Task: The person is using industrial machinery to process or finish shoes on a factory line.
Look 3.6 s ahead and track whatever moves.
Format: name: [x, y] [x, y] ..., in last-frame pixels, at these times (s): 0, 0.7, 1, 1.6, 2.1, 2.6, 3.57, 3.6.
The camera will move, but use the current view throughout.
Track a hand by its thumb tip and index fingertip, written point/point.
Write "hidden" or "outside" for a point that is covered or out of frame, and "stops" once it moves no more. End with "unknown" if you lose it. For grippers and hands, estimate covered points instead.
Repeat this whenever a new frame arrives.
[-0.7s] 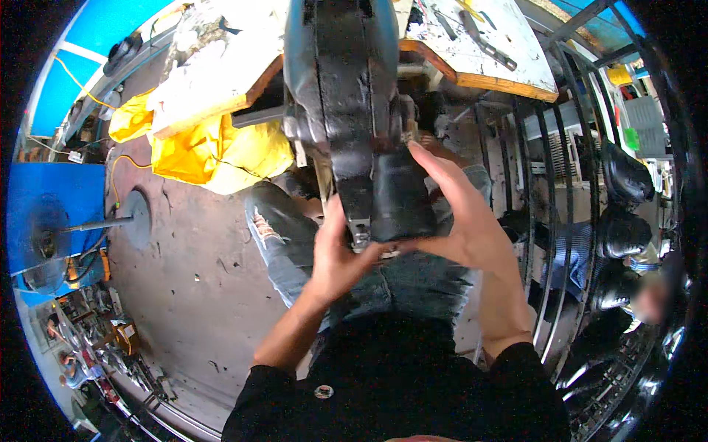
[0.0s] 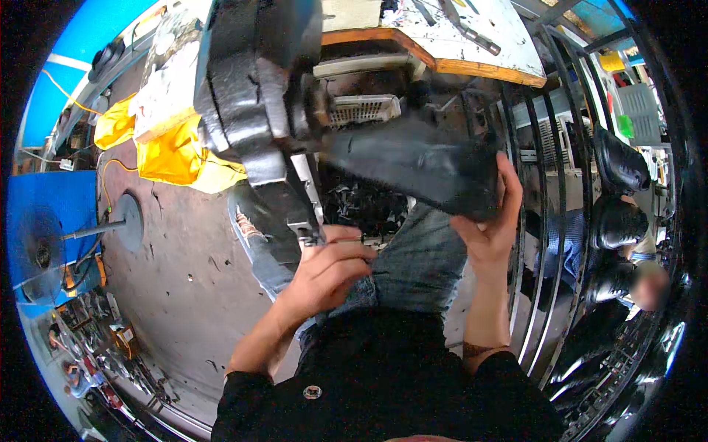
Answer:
black leather shoe: [415, 168] [404, 190] [388, 191] [402, 209] hidden hidden hidden hidden
left hand: [356, 263]/[359, 263] [284, 226]/[266, 195] [273, 234]/[264, 185] [394, 269]/[394, 244] [452, 334]/[473, 326] [432, 309]/[450, 296] [399, 250]/[402, 210] [395, 257]/[394, 211]
right hand: [450, 221]/[498, 156] [498, 237]/[532, 152] [451, 276]/[511, 146] [395, 281]/[405, 219] unknown

